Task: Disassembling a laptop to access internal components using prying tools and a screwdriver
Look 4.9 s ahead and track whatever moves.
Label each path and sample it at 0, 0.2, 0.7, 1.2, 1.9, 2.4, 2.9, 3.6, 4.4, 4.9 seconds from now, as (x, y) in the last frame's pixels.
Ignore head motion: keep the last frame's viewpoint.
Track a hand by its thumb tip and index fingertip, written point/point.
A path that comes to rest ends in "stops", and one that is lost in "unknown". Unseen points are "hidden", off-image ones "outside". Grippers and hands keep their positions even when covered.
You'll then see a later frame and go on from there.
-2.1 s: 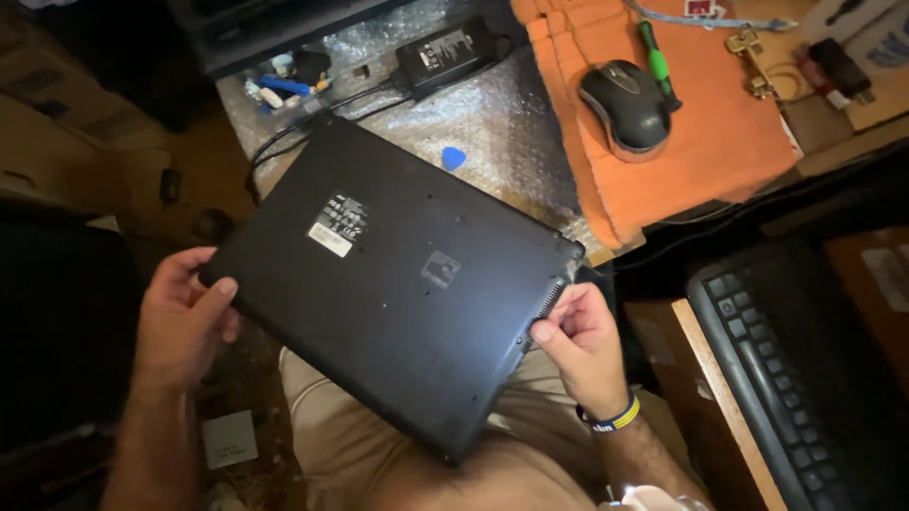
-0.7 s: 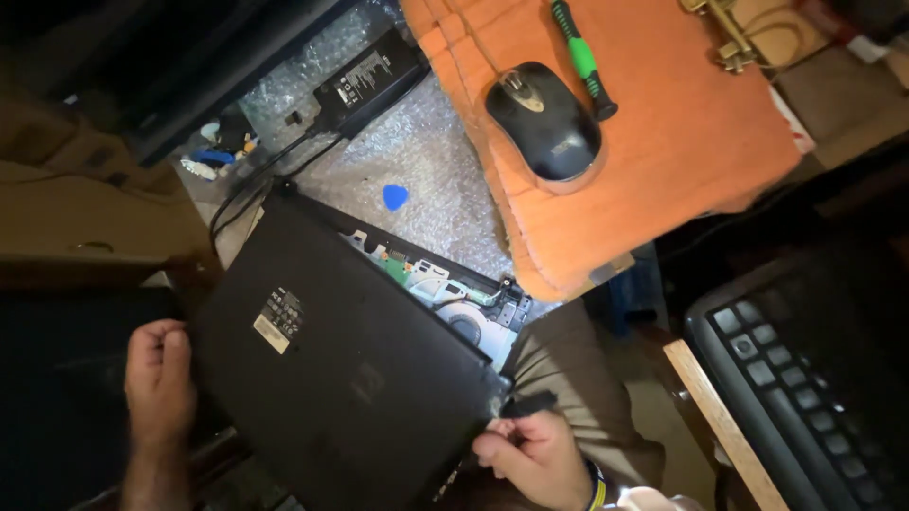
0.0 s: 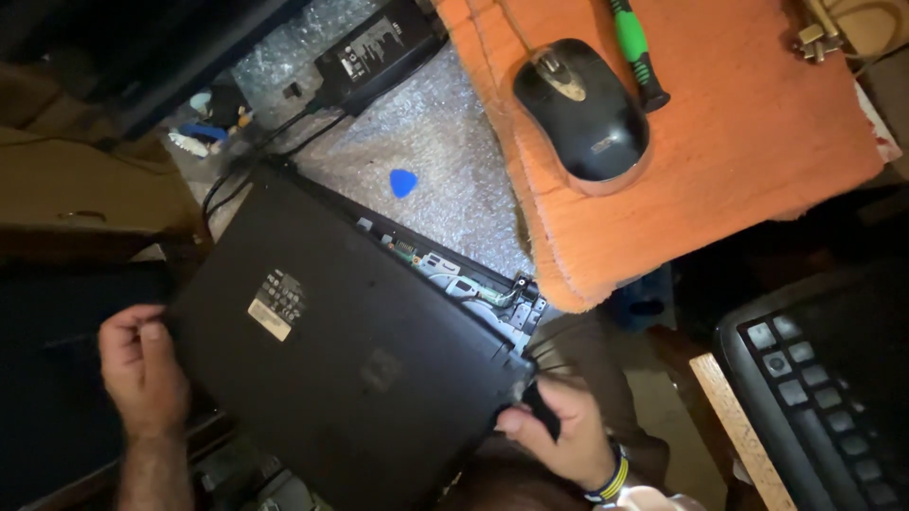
black laptop bottom cover: (348, 348) (351, 338) (343, 342) (366, 324) (468, 229) (497, 219) (332, 313) (326, 303) stops
left hand: (148, 327)/(152, 312) (146, 330)/(144, 312) (131, 348)/(128, 328) (131, 350)/(123, 342) unknown
right hand: (502, 416)/(529, 425) (523, 385)/(535, 392) (550, 338)/(552, 345) (562, 319)/(563, 336) (556, 330)/(547, 325) (531, 321)/(527, 313) (539, 312)/(552, 312) (349, 428)/(343, 424) (347, 419)/(340, 414) (336, 423)/(331, 419)

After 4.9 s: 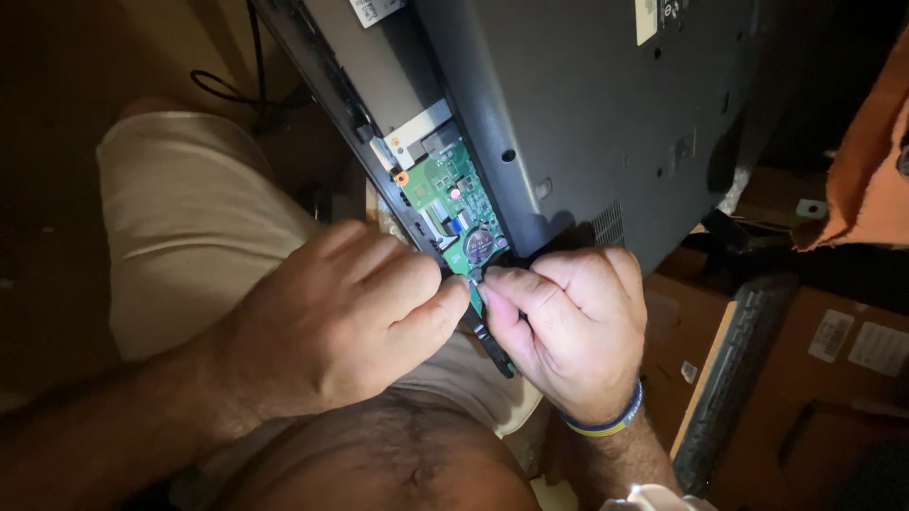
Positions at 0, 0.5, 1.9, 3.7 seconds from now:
black laptop bottom cover: (611, 99) (611, 99) (611, 99) (569, 94)
left hand: (452, 304)/(455, 284) (418, 307)/(426, 319) (400, 288)/(427, 300) outside
right hand: (488, 281)/(494, 273) (490, 286)/(496, 274) (503, 294)/(503, 273) (631, 329)/(674, 298)

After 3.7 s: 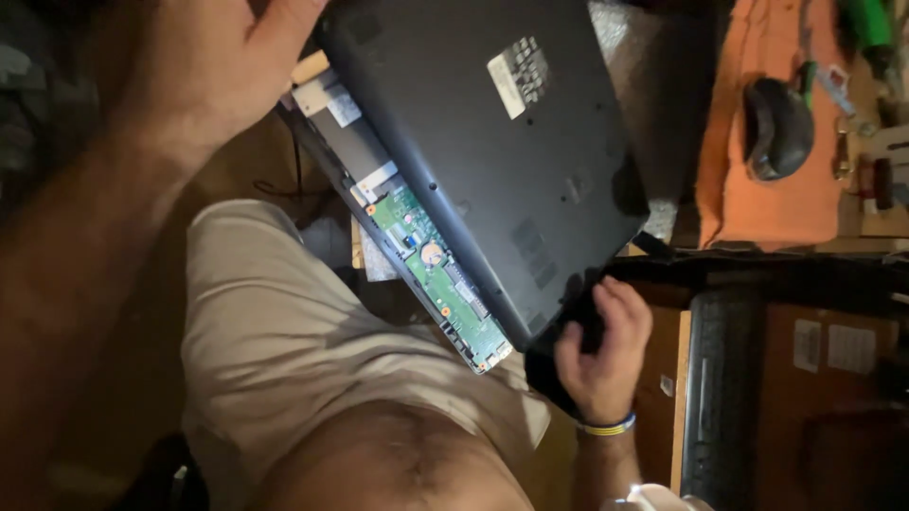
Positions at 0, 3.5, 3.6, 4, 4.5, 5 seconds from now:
black laptop bottom cover: (490, 149) (660, 143) (661, 158) (585, 128) (542, 117) (469, 176)
right hand: (579, 325)/(601, 288) outside outside/(877, 279) (858, 320)/(851, 264) (713, 342)/(679, 265) (690, 350)/(613, 300)

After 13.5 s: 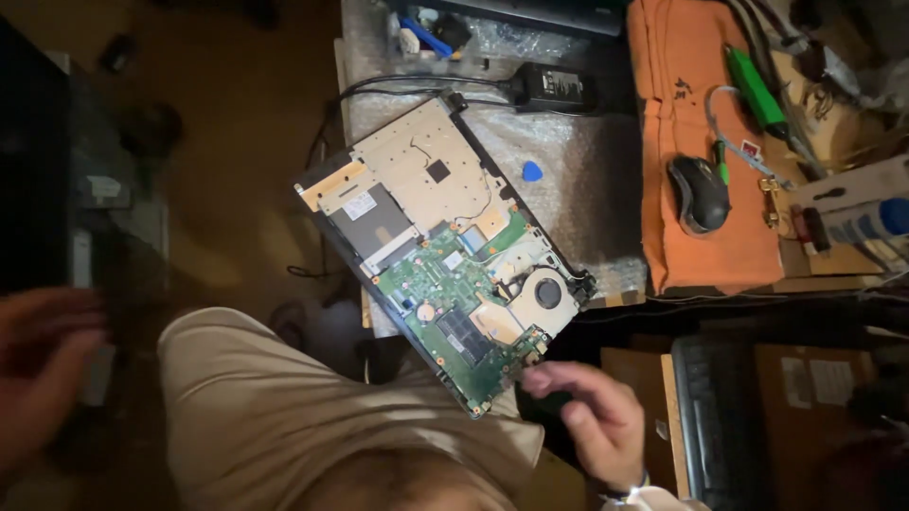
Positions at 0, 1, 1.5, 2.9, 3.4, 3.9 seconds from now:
laptop body with green motherboard: (447, 255) (469, 243) (473, 250) (432, 168) (431, 172) (457, 220)
left hand: (122, 332)/(110, 295) (365, 208)/(351, 171) (369, 198)/(360, 163) (368, 196)/(356, 161) (382, 221)/(361, 165) (363, 210)/(355, 164)
right hand: (571, 410)/(544, 370) (601, 386)/(599, 377) (593, 420)/(589, 405) unknown

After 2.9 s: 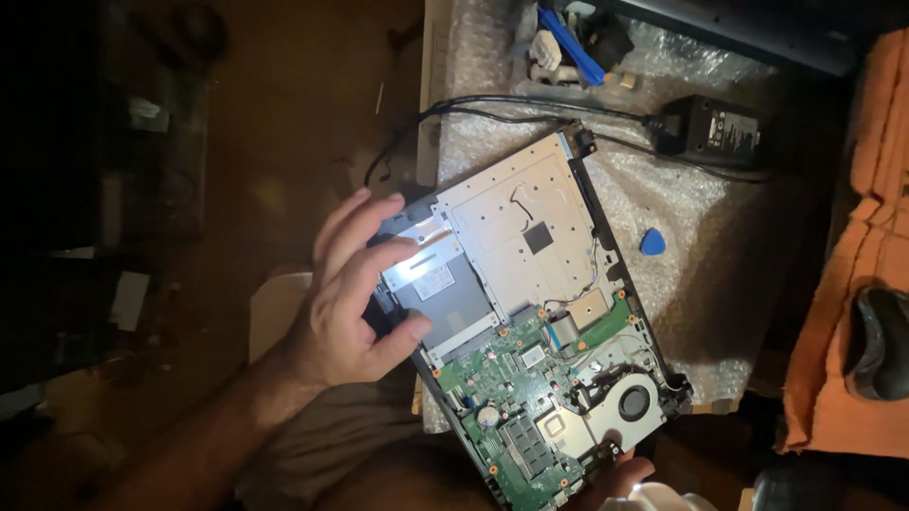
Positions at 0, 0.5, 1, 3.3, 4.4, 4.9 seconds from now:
laptop body with green motherboard: (528, 319) (523, 316) (525, 318) (469, 308) (408, 298) (425, 293)
left hand: (424, 318)/(410, 249) (433, 332)/(417, 253) (412, 322)/(408, 253) (378, 312)/(403, 290) (381, 302)/(393, 280) (385, 297)/(403, 260)

